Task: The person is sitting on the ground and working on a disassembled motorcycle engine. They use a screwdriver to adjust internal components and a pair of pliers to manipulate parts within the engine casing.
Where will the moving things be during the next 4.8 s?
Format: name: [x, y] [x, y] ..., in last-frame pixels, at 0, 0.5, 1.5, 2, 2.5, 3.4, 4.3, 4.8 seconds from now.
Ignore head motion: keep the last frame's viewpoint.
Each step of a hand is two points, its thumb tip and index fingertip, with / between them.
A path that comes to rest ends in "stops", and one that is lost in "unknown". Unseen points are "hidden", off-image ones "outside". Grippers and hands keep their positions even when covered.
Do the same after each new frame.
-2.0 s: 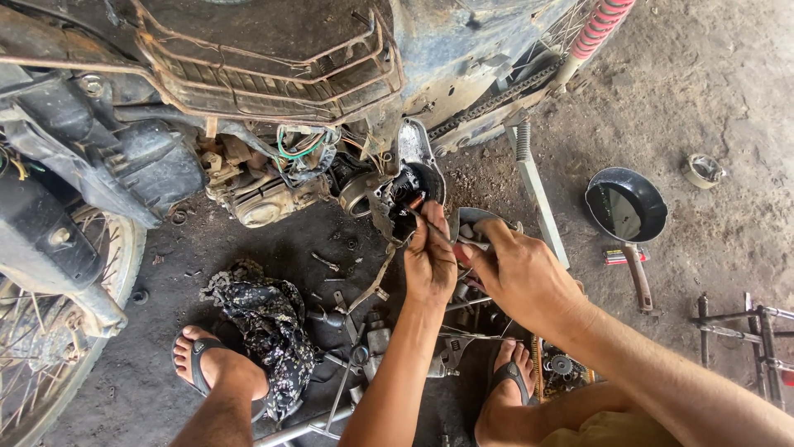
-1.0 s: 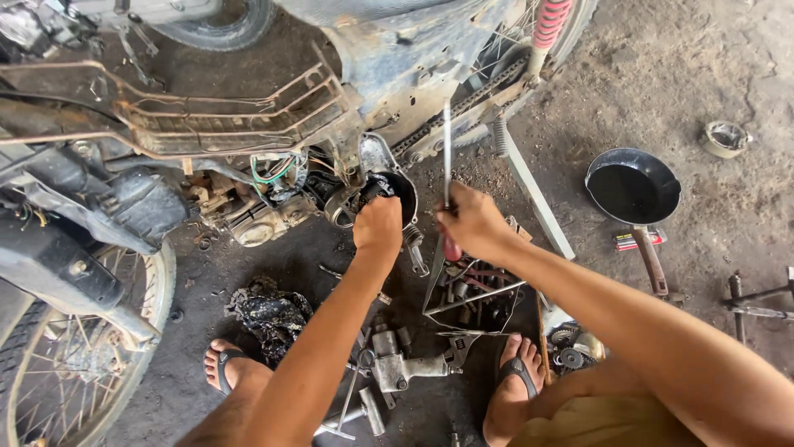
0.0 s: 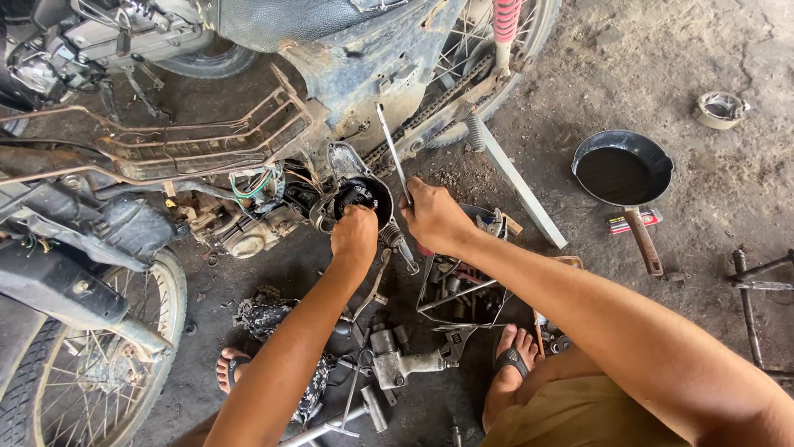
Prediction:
red-handled screwdriver: [402, 180] [400, 177] [402, 181] [403, 190] [404, 194] [402, 196] [401, 198] [402, 205]
left hand: [365, 217]/[354, 220] [356, 222]/[350, 223] [362, 217]/[356, 224] [359, 225]/[358, 230] [357, 232]/[355, 228] [355, 231]/[355, 236] [358, 225]/[358, 232] [365, 221]/[365, 224]
right hand: [403, 204]/[412, 202] [405, 206]/[411, 205] [409, 212]/[412, 209] [408, 216]/[414, 212] [406, 217]/[415, 218] [407, 221]/[412, 223] stops

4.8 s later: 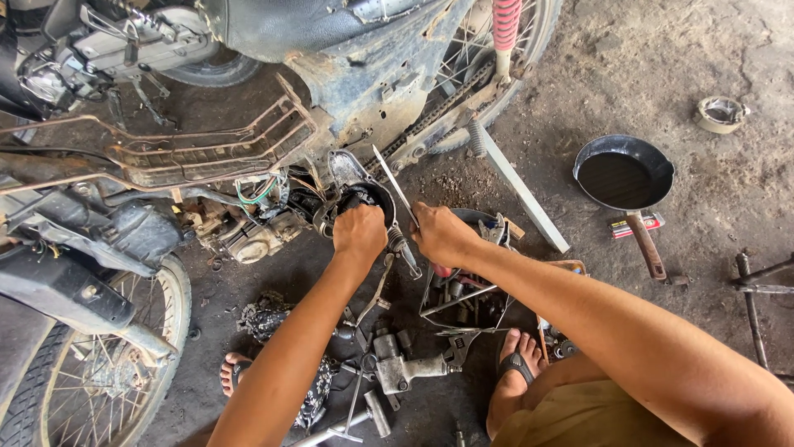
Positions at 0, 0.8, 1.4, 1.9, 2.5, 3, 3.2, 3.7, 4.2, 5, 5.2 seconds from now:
red-handled screwdriver: [407, 207] [425, 233] [418, 214] [414, 211] [406, 212] [409, 206] [410, 208] [407, 203] stops
left hand: [370, 224]/[371, 227] [386, 206]/[396, 195] [392, 204]/[396, 202] [389, 204]/[396, 200] [389, 224]/[407, 227] [365, 232]/[347, 221] [368, 236]/[351, 218] [369, 240]/[353, 221] [371, 235]/[353, 218] [356, 226]/[326, 222] [397, 206]/[402, 184]
right hand: [414, 228]/[421, 227] [433, 251]/[435, 234] [427, 221]/[425, 212] [421, 219]/[418, 208] [421, 213]/[419, 204] [420, 209]/[419, 203] [417, 209]/[419, 203] [411, 210]/[411, 205] [420, 213]/[400, 197] [415, 206]/[413, 192] [419, 209]/[405, 191]

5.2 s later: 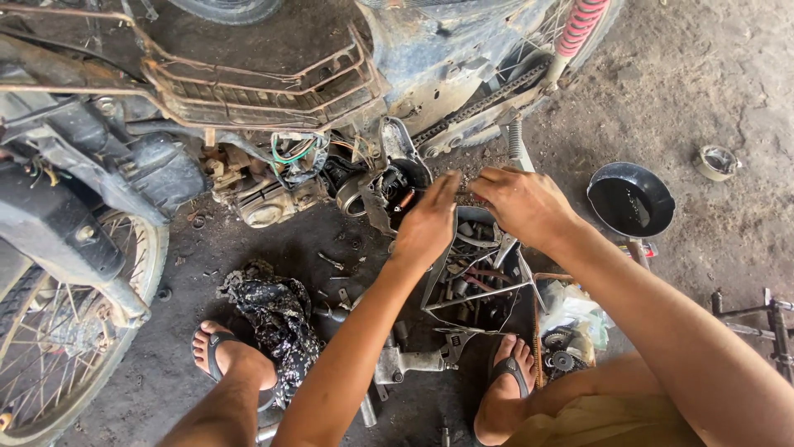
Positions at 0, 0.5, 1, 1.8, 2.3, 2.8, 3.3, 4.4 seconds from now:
left hand: [448, 200]/[458, 178] [459, 194]/[460, 196] [455, 196]/[465, 188] [455, 196]/[468, 186] [461, 196]/[462, 188] [457, 202]/[459, 187] [457, 204]/[452, 191] [455, 207]/[455, 194]
right hand: [488, 210]/[475, 187] [491, 202]/[496, 192] [489, 200]/[492, 186] [487, 201]/[490, 183] [492, 200]/[496, 189] [485, 208]/[486, 189] [494, 200]/[499, 190] [498, 206]/[489, 193]

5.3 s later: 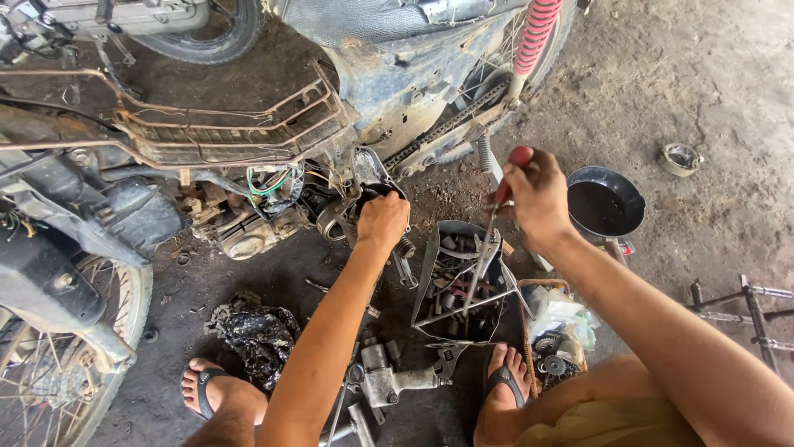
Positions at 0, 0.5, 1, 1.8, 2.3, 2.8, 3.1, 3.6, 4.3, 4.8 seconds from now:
red-handled screwdriver: [491, 226] [478, 266] [481, 283] [448, 295] [453, 290] stops
metal engine side cover with stator coil: [372, 195] [374, 196] [378, 202] [370, 202] [375, 199] [388, 197] [394, 201] stops
left hand: [396, 212]/[394, 211] [390, 211]/[388, 202] [391, 227]/[380, 208] [388, 230]/[387, 226] [399, 224]/[386, 209] [399, 209]/[395, 197] [401, 208]/[399, 204] [395, 192]/[396, 189] [395, 198]/[396, 195] [400, 193]/[399, 187]
right hand: [509, 164]/[516, 154] [468, 211]/[476, 201] [462, 227]/[470, 220] [445, 243]/[461, 238] [461, 220]/[472, 214] [399, 228]/[398, 210] [404, 225]/[399, 214] [398, 223]/[395, 223] [395, 221]/[392, 216] [394, 223]/[397, 209]

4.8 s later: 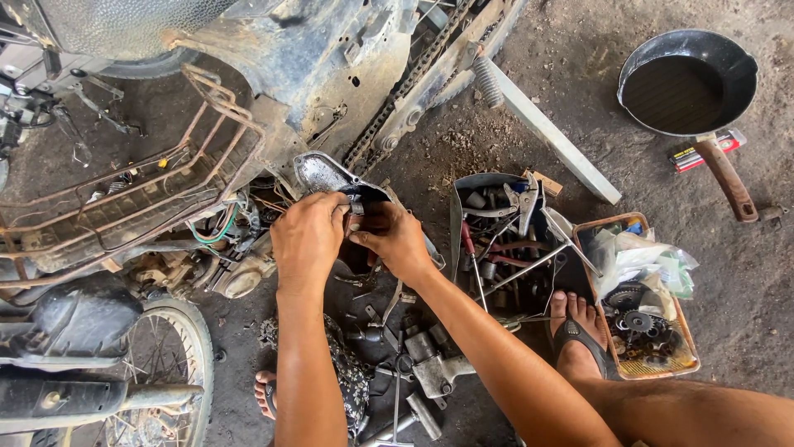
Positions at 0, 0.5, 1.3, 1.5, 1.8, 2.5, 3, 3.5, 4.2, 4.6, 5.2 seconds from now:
left hand: [342, 206]/[340, 196] [356, 204]/[343, 212] [365, 213]/[344, 217] [358, 205]/[346, 217] [364, 204]/[349, 220] [258, 191]/[283, 212] [253, 232]/[284, 243] [302, 237]/[288, 236] [309, 229]/[293, 234] stops
right hand: [355, 236]/[360, 212] [349, 228]/[363, 207] [359, 222]/[363, 203] [354, 223]/[363, 204] [356, 221]/[367, 203] [363, 234]/[370, 212] [356, 235]/[358, 221] [344, 228]/[348, 219] [343, 228]/[349, 224] [347, 229]/[357, 220] [338, 224]/[353, 224]

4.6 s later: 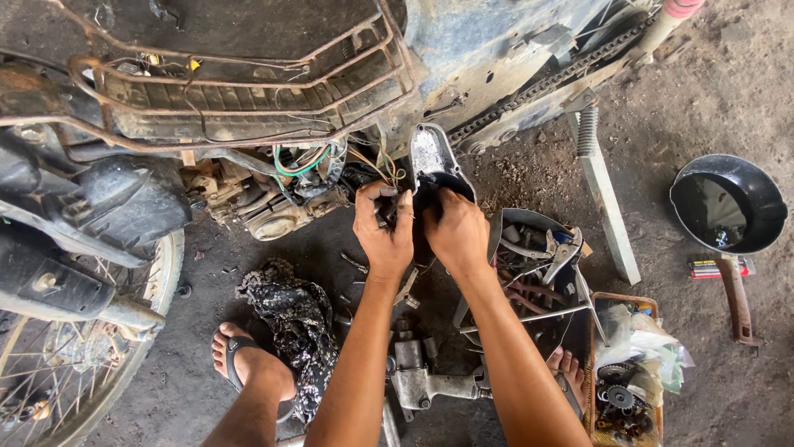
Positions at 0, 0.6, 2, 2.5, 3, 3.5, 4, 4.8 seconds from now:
metal engine side cover with stator coil: [435, 187] [435, 186] [428, 193] [434, 200] [435, 206] [435, 206] [437, 201] [429, 200]
red-handled pliers: [530, 297] [530, 297] [530, 297] [530, 297] [530, 297] [528, 293] [526, 290] [511, 296]
left hand: [408, 196]/[390, 194] [406, 194]/[388, 193] [394, 195]/[388, 192] [393, 193]/[383, 191] [352, 202]/[347, 200] [343, 227]/[348, 226] [469, 251]/[471, 230] [458, 220]/[439, 206]
right hand: [428, 208]/[439, 204] [423, 200]/[435, 207] [442, 202]/[443, 202] [581, 167]/[573, 162] [515, 272]/[520, 276] [525, 264]/[530, 266] [526, 277]/[527, 278] [509, 305]/[516, 294]

